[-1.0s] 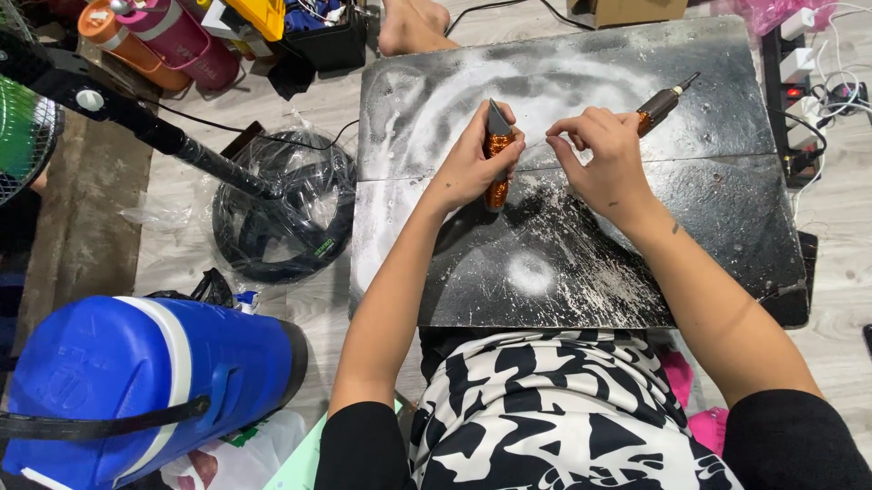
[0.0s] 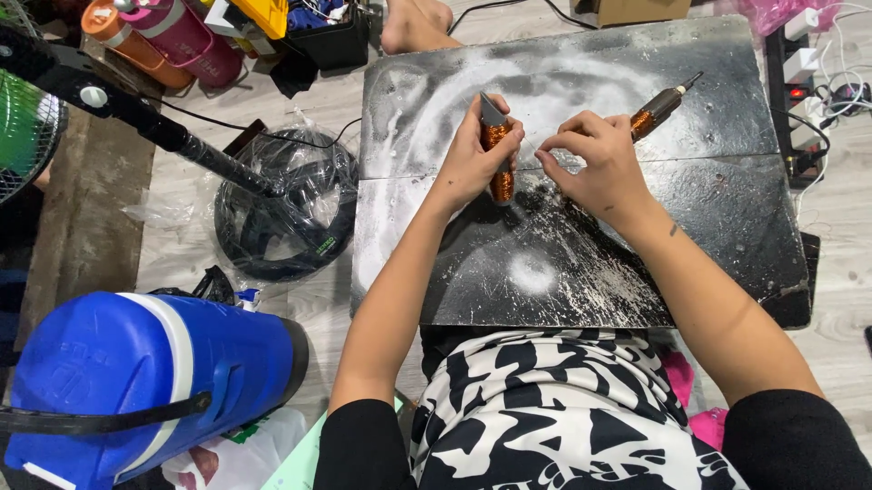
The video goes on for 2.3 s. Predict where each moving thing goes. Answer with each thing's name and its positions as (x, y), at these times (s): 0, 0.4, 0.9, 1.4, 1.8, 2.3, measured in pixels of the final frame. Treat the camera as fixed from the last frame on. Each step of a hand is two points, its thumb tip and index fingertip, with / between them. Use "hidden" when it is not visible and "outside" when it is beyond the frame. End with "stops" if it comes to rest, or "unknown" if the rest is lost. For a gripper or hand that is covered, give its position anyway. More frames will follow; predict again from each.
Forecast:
gray pointed tool wound with copper wire: (499, 147) (471, 133) (476, 136) stops
left hand: (521, 133)/(509, 111) (493, 118)/(476, 93) (499, 122)/(485, 97) (501, 126)/(490, 104) (502, 129)/(495, 107) (495, 128)/(488, 105)
right hand: (540, 150)/(544, 149) (570, 143)/(579, 136) (615, 120)/(619, 51) (675, 66)/(663, 107) (639, 101)/(663, 118) (660, 75)/(662, 93)

